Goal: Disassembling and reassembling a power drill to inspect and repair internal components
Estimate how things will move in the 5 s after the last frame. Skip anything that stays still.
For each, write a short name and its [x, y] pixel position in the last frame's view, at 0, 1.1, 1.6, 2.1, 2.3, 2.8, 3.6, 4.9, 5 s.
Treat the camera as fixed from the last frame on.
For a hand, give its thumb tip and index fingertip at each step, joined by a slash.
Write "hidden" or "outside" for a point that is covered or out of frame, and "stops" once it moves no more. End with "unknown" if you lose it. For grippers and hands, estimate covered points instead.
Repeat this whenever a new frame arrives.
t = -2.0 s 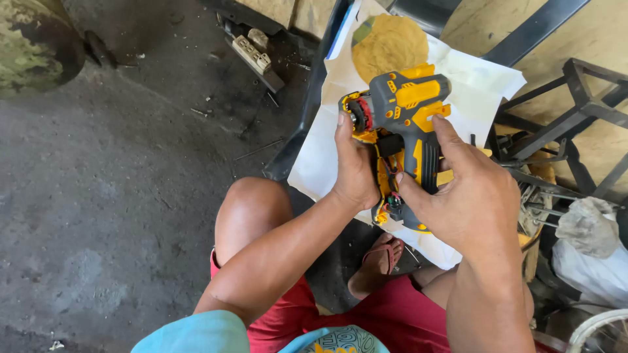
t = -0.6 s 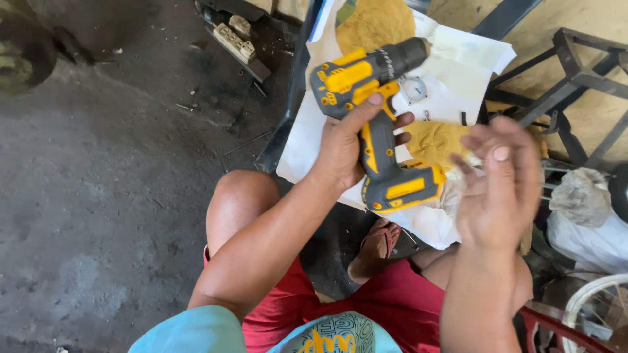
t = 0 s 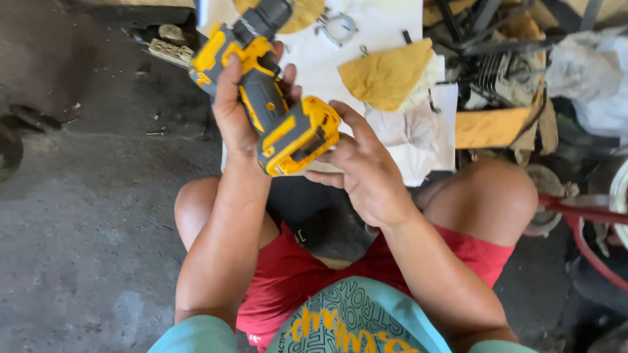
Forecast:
yellow and black cordless drill: [260, 88] [295, 116] [301, 128] [284, 115] [297, 105] [329, 129] [335, 133] [328, 138] [331, 137]
left hand: [234, 60]/[272, 48] [264, 81]/[270, 93] [286, 100]/[294, 102] [267, 82]/[279, 71] [301, 97]/[311, 78] [357, 141]/[361, 118] [324, 189]/[309, 90] [277, 137]/[286, 86] [287, 146]/[294, 89]
right hand: [335, 151]/[331, 106] [325, 99]/[302, 109] [308, 118]/[298, 117] [338, 118]/[329, 104] [354, 56]/[385, 13] [334, 122]/[310, 99] [341, 171]/[335, 90] [310, 197]/[331, 84] [311, 179]/[333, 87]

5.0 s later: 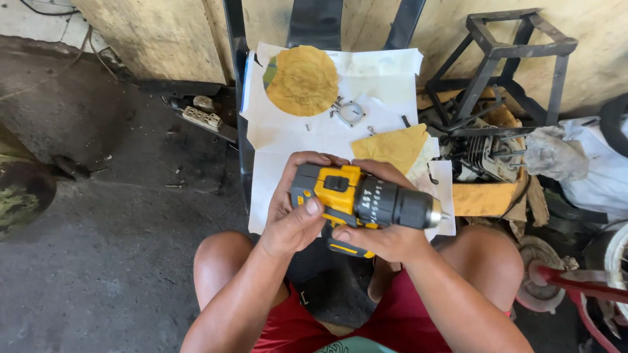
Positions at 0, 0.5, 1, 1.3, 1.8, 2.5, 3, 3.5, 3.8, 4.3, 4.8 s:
yellow and black cordless drill: [353, 201] [368, 209] [356, 199] [354, 214] [354, 220] [359, 228] [391, 233] [374, 223] [372, 219] [371, 223] [366, 219]
left hand: [320, 207]/[326, 163] [360, 233]/[354, 169] [327, 167]/[332, 156] [313, 180]/[330, 163] [330, 192]/[334, 174] [317, 215]/[319, 201] [328, 174]/[337, 180] [331, 169]/[336, 178] [334, 166]/[337, 181] [348, 167]/[345, 182] [339, 161]/[341, 174]
right hand: [334, 235]/[355, 162] [345, 230]/[369, 179] [354, 206]/[352, 153] [364, 223]/[353, 183] [354, 242]/[372, 176] [365, 261]/[374, 205] [408, 241]/[428, 158] [388, 224]/[386, 180] [384, 221]/[387, 176] [382, 218]/[392, 184] [382, 217]/[387, 177]

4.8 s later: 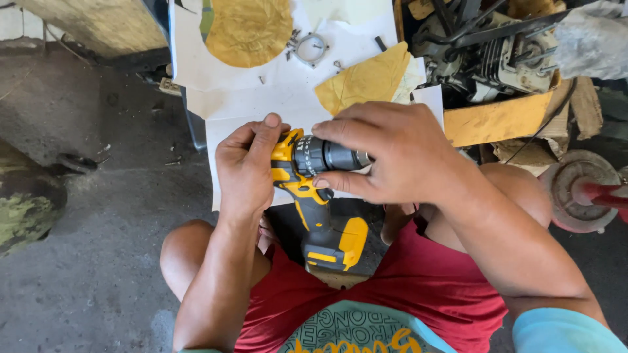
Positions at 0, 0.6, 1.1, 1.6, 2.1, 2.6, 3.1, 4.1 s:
yellow and black cordless drill: [309, 184] [315, 197] [315, 195] [310, 177] [315, 204] [332, 214] [317, 202] [250, 181]
left hand: [273, 119]/[281, 133] [276, 124]/[285, 141] [276, 127]/[282, 145] [243, 121]/[264, 134] [308, 243]/[290, 158] [322, 258]/[301, 180] [298, 232]/[281, 173] [235, 171]/[252, 146]
right hand: [318, 182]/[317, 132] [327, 141]/[340, 151] [326, 148]/[335, 154] [323, 210]/[321, 107] [299, 234]/[310, 163] [315, 248]/[326, 177] [317, 218]/[320, 157] [320, 142]/[298, 96]

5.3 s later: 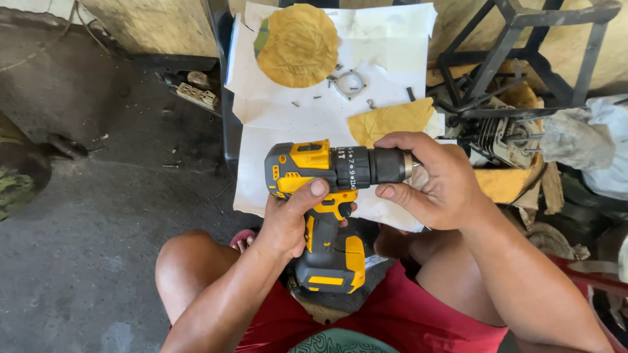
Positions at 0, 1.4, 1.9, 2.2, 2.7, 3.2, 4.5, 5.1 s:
yellow and black cordless drill: [329, 196] [341, 226] [344, 248] [351, 252] [339, 249] [344, 235] [351, 218] [350, 229]
left hand: [333, 185]/[334, 176] [346, 265]/[349, 188] [343, 283]/[356, 206] [352, 274]/[364, 212] [348, 269]/[360, 207] [347, 273]/[350, 200] [347, 256]/[339, 181] [350, 263]/[341, 210]
right hand: [378, 184]/[382, 141] [375, 250]/[373, 208] [371, 267]/[376, 224] [367, 272]/[378, 217] [361, 273]/[372, 221] [342, 286]/[352, 213] [354, 254]/[368, 178] [357, 269]/[365, 193]

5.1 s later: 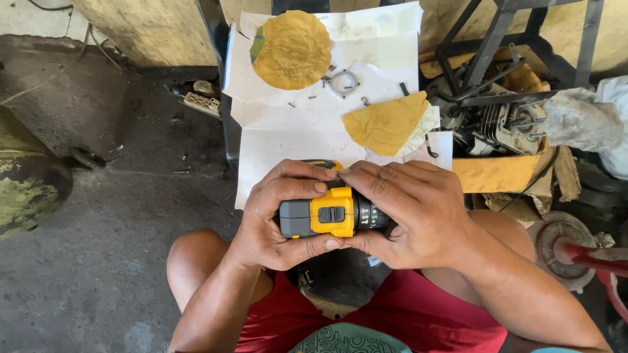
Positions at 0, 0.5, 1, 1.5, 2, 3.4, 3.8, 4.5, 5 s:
yellow and black cordless drill: [332, 209] [329, 204] [329, 203] [319, 206] [300, 206] [351, 204] [358, 197] [401, 207] [393, 198]
left hand: [333, 242]/[322, 191] [330, 241]/[318, 192] [333, 247]/[321, 206] [315, 247]/[301, 198] [281, 235]/[274, 172] [376, 217]/[391, 147] [348, 177]/[364, 125] [331, 159]/[383, 128] [325, 144]/[369, 117]
right hand: [339, 247]/[345, 175] [341, 233]/[344, 171] [349, 225]/[356, 163] [337, 238]/[349, 178] [310, 235]/[337, 183] [349, 262]/[362, 222] [362, 255]/[390, 205] [400, 268]/[411, 243] [412, 245]/[418, 225]

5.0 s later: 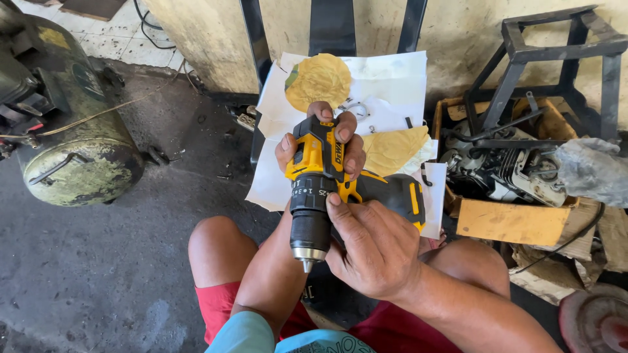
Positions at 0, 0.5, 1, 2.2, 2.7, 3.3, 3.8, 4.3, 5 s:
yellow and black cordless drill: [332, 181] [327, 161] [300, 173] [295, 182] [289, 185] [282, 182] [298, 183] stops
left hand: [292, 138]/[325, 122] [318, 129]/[301, 112] [299, 159]/[282, 136] [298, 143]/[319, 146] [294, 149]/[316, 152] [284, 149]/[310, 140] [267, 147]/[305, 137] [271, 149]/[310, 137] [276, 140]/[311, 150]
right hand: [340, 219]/[334, 196] [358, 198]/[374, 163] [326, 215]/[338, 177] [328, 161]/[349, 118] [285, 153]/[303, 111] [273, 189]/[306, 130] [280, 185]/[311, 179] [301, 189]/[312, 187] [283, 183]/[307, 188]

